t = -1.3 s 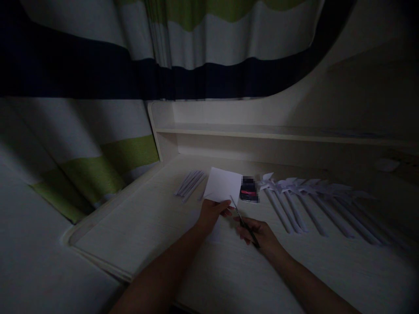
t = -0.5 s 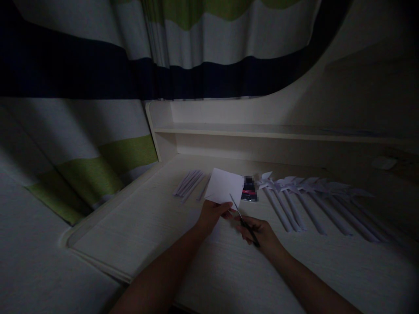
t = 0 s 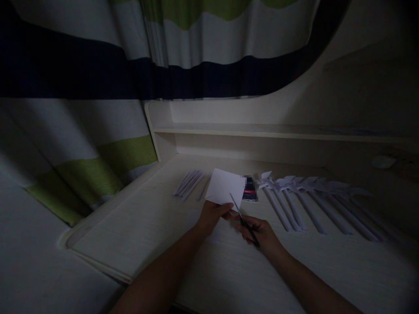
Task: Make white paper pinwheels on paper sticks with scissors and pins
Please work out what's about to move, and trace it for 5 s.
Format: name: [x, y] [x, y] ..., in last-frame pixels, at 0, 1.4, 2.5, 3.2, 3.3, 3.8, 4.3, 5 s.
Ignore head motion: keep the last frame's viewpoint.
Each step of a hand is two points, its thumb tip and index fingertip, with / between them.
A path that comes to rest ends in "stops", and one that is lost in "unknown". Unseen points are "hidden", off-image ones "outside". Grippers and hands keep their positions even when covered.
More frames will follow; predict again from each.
white paper square for pinwheel: [226, 188] [224, 190] [244, 209] [234, 197] [227, 191] [219, 185] stops
black-handled scissors: [242, 220] [241, 224] [267, 207] [262, 209] [255, 211] [241, 221] stops
left hand: [233, 204]/[234, 209] [222, 195]/[222, 198] [226, 198]/[232, 205] [234, 206]/[234, 208] [228, 200]/[229, 205] [224, 196]/[225, 197] [227, 199]/[228, 203] [228, 200]/[228, 202]
right hand: [237, 227]/[232, 220] [234, 230]/[232, 224] [256, 210]/[256, 201] [252, 210]/[251, 204] [248, 212]/[244, 208] [236, 228]/[231, 222] stops

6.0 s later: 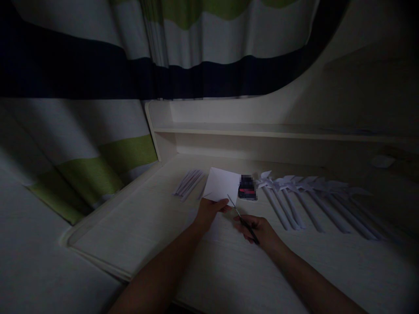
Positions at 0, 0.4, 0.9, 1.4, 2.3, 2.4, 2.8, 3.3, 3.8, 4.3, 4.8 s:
white paper square for pinwheel: [221, 187] [224, 188] [225, 189] [225, 188] [230, 194] [238, 206] [243, 213] [248, 199] [227, 189] [220, 185] [221, 186]
black-handled scissors: [242, 220] [242, 219] [242, 219] [242, 219] [258, 207] [269, 203] [263, 207] [271, 204] [257, 210] [241, 220] [240, 221]
left hand: [229, 200]/[228, 201] [230, 202]/[229, 200] [230, 201]/[229, 201] [225, 196]/[227, 201] [227, 201]/[227, 199] [233, 210]/[233, 206] [234, 212]/[234, 214] [239, 213]/[238, 213] [230, 200]/[232, 209] [227, 198]/[229, 204] [228, 199]/[230, 205]
right hand: [236, 225]/[233, 221] [235, 225]/[234, 221] [236, 225]/[234, 221] [235, 225]/[235, 222] [252, 208]/[249, 209] [260, 202]/[254, 203] [254, 214]/[252, 204] [259, 206]/[259, 196] [248, 210]/[245, 206] [236, 227]/[231, 220] [236, 227]/[231, 219]

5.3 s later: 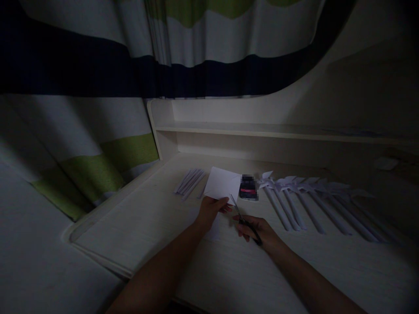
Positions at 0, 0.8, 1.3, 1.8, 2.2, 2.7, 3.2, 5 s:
white paper square for pinwheel: [223, 186] [224, 186] [226, 187] [226, 186] [227, 188] [228, 189] [222, 196] [189, 182]
black-handled scissors: [242, 220] [243, 220] [244, 220] [244, 219] [244, 220] [246, 219] [249, 225] [232, 204]
left hand: [229, 198]/[231, 204] [230, 199]/[232, 204] [232, 201]/[232, 205] [231, 200]/[232, 205] [233, 202]/[233, 207] [220, 191]/[223, 189] [221, 197]/[222, 193] [197, 193]/[194, 185]
right hand: [236, 226]/[233, 220] [236, 225]/[234, 220] [236, 225]/[236, 222] [236, 224]/[236, 223] [237, 224]/[237, 222] [238, 224]/[239, 224] [241, 228]/[242, 230] [234, 208]/[235, 211]

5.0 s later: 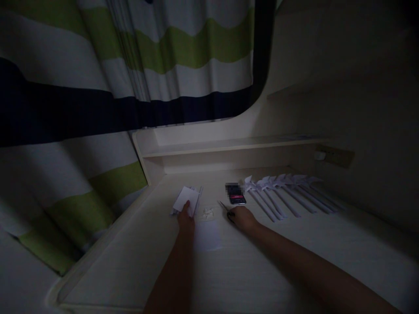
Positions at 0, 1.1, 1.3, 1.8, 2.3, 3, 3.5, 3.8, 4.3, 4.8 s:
white paper square for pinwheel: [187, 201] [204, 200] [207, 199] [242, 219] [242, 219] [240, 219] [241, 221] stops
black-handled scissors: [228, 212] [224, 205] stops
right hand: [231, 215]/[232, 218] [227, 208]/[225, 206] [238, 210]/[236, 213] [257, 206]/[252, 206] [254, 211]/[253, 213] [254, 222]/[245, 215] [250, 221]/[242, 217] [250, 221]/[242, 217] [249, 223]/[242, 218] [250, 210]/[249, 218]

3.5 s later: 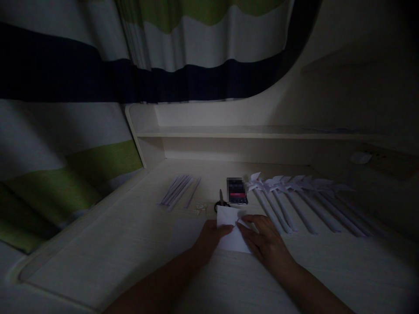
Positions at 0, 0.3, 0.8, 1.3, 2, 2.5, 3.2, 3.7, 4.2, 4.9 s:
white paper square for pinwheel: [233, 229] [233, 229] [233, 229] [237, 229] [239, 233] [240, 232] [240, 232] [240, 235] [243, 248] [239, 250]
left hand: [233, 227]/[235, 230] [234, 228]/[236, 230] [237, 230]/[237, 228] [236, 231]/[237, 231] [239, 233]/[239, 231] [238, 232]/[239, 234] [239, 235]/[238, 234] [238, 237]/[238, 236] unknown
right hand: [245, 233]/[236, 226] [245, 233]/[236, 226] [244, 234]/[235, 227] [248, 219]/[245, 226] [241, 230]/[248, 236] [242, 229]/[245, 234] [242, 227]/[248, 236] [254, 216]/[249, 216] [249, 229]/[243, 225] [251, 241]/[239, 242]

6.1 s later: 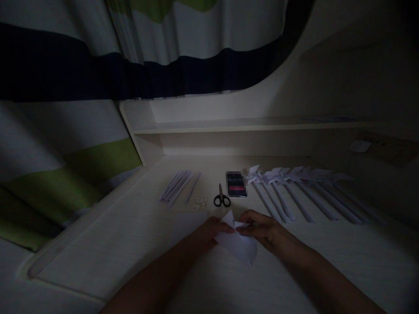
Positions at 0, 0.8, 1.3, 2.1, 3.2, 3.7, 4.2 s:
white paper square for pinwheel: [237, 237] [238, 242] [237, 235] [235, 221] [240, 242] stops
left hand: [234, 235]/[236, 232] [238, 244]/[236, 240] [237, 234]/[235, 228] [235, 224]/[235, 223] [238, 245]/[239, 239] [235, 243]/[235, 239] [235, 241]/[237, 238]
right hand: [247, 234]/[235, 236] [241, 237]/[238, 236] [241, 235]/[240, 237] [238, 222]/[238, 223] [247, 228]/[241, 228] [248, 237]/[237, 239] [249, 241]/[236, 240]

